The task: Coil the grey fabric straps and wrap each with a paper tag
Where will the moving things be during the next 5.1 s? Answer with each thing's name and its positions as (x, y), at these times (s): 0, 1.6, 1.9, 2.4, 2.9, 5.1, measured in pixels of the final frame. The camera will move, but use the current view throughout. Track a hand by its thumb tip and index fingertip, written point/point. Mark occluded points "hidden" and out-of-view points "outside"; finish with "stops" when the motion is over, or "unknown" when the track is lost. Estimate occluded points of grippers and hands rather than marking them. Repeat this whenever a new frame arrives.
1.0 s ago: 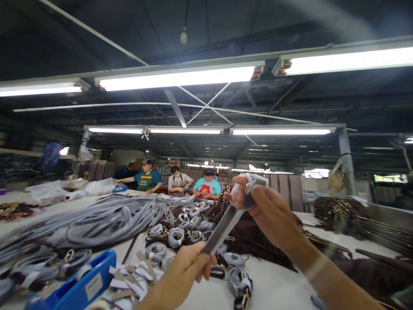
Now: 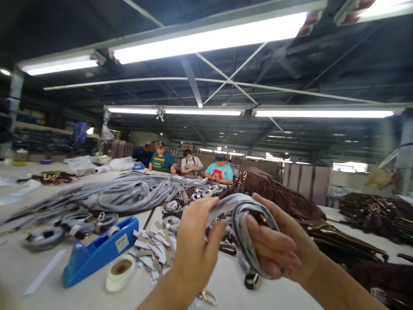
grey fabric strap with gold clasps: (244, 226) (146, 231) (143, 281) outside (162, 300) outside
left hand: (220, 220)/(221, 201) (132, 272)/(138, 297) outside outside (151, 298)/(165, 308) outside/(143, 307)
right hand: (250, 199)/(266, 238) (136, 248)/(136, 224) outside/(144, 284) unknown

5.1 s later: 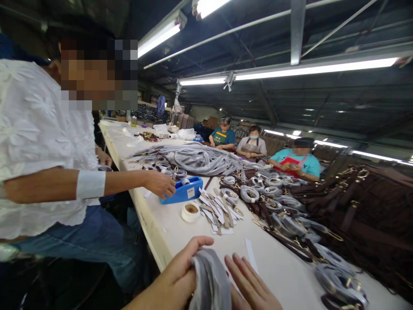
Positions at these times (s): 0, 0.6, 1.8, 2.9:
grey fabric strap with gold clasps: (210, 280) (217, 278) (221, 290) (221, 284)
left hand: (208, 265)/(211, 243) (203, 274)/(207, 244) (217, 270)/(217, 261) (220, 272)/(223, 264)
right hand: (236, 291)/(224, 266) (217, 280)/(215, 253) (224, 281)/(217, 256) (225, 273)/(218, 252)

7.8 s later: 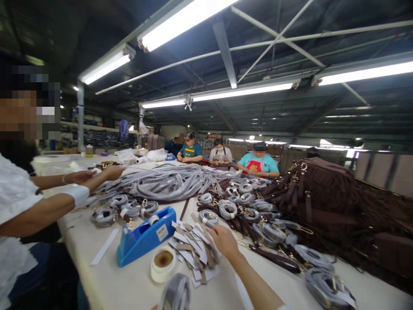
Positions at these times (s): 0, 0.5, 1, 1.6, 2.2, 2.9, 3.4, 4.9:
grey fabric strap with gold clasps: hidden hidden (175, 290) (186, 286) (188, 290) (201, 298) (205, 295) (205, 296)
white and brown paper tag: (210, 239) (215, 235) (224, 248) (207, 293) (210, 299) (189, 280) (187, 283) (191, 288)
right hand: (211, 233)/(212, 239) (217, 232)/(218, 240) (218, 251)/(220, 253) (224, 308)/outside outside outside outside (211, 301)/outside

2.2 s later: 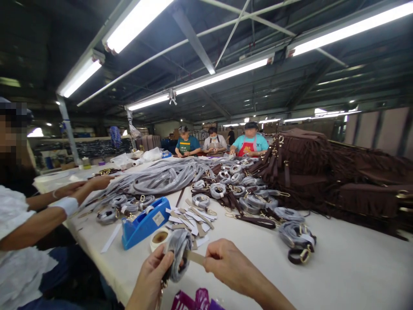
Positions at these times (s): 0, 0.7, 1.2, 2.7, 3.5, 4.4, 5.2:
grey fabric strap with gold clasps: (178, 255) (189, 259) (195, 257) (192, 257) (192, 263) (194, 266) (189, 255)
white and brown paper tag: (196, 257) (179, 248) (180, 252) (181, 253) (194, 270) (184, 256) (196, 272)
left hand: (174, 249)/(180, 248) (190, 266)/(189, 252) (190, 266)/(186, 243) (194, 261)/(190, 256) (182, 272)/(167, 242) (184, 273)/(170, 243) (184, 263)/(184, 259)
right hand: (210, 265)/(210, 274) (191, 268)/(191, 271) (199, 276)/(193, 274) (194, 258)/(190, 271) unknown

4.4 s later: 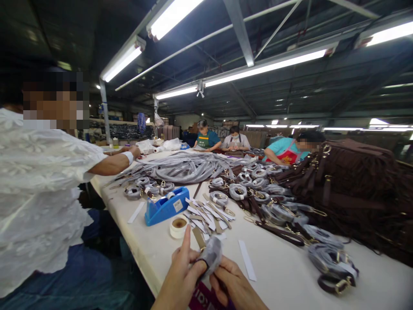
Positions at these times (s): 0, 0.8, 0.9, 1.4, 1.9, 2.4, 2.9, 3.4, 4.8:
grey fabric strap with gold clasps: (210, 257) (207, 245) (207, 247) (207, 262) (209, 262) (209, 263) (211, 266) (209, 264) (207, 279)
white and brown paper tag: (202, 245) (213, 263) (215, 267) (212, 253) (213, 250) (213, 253) (215, 263) (214, 259) (214, 278)
left hand: (201, 260)/(188, 229) (203, 252)/(201, 248) (202, 254)/(201, 249) (210, 267)/(209, 265) (214, 269)/(214, 264) (214, 270)/(216, 266) (217, 274)/(219, 269) (215, 273)/(217, 272) (213, 282)/(218, 273)
right hand: (207, 262)/(205, 277) (218, 288)/(205, 267) (218, 280)/(209, 272) (217, 261)/(213, 269) (216, 259)/(212, 264) (216, 258)/(213, 261) (217, 260)/(215, 266) (216, 260)/(211, 243) (220, 281)/(213, 286)

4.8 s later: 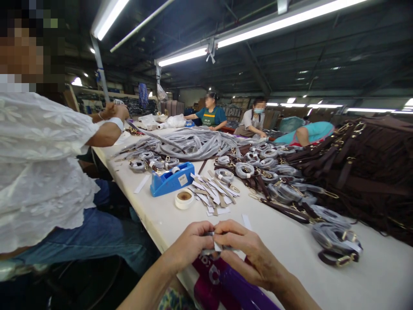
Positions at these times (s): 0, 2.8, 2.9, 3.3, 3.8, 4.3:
grey fabric strap with gold clasps: (210, 245) (97, 237) (96, 237) (126, 228) (140, 225) (146, 224)
white and brown paper tag: (217, 245) (85, 247) (86, 246) (119, 236) (132, 234) (136, 232)
left hand: (216, 248)/(221, 241) (81, 247)/(98, 245) (81, 247)/(98, 245) (119, 237)/(128, 233) (131, 236)/(139, 229) (136, 234)/(143, 228)
right hand: (224, 249)/(216, 252) (126, 199)/(132, 200) (120, 200)/(131, 200) (124, 252)/(132, 254) (135, 241)/(146, 250) (141, 235)/(150, 247)

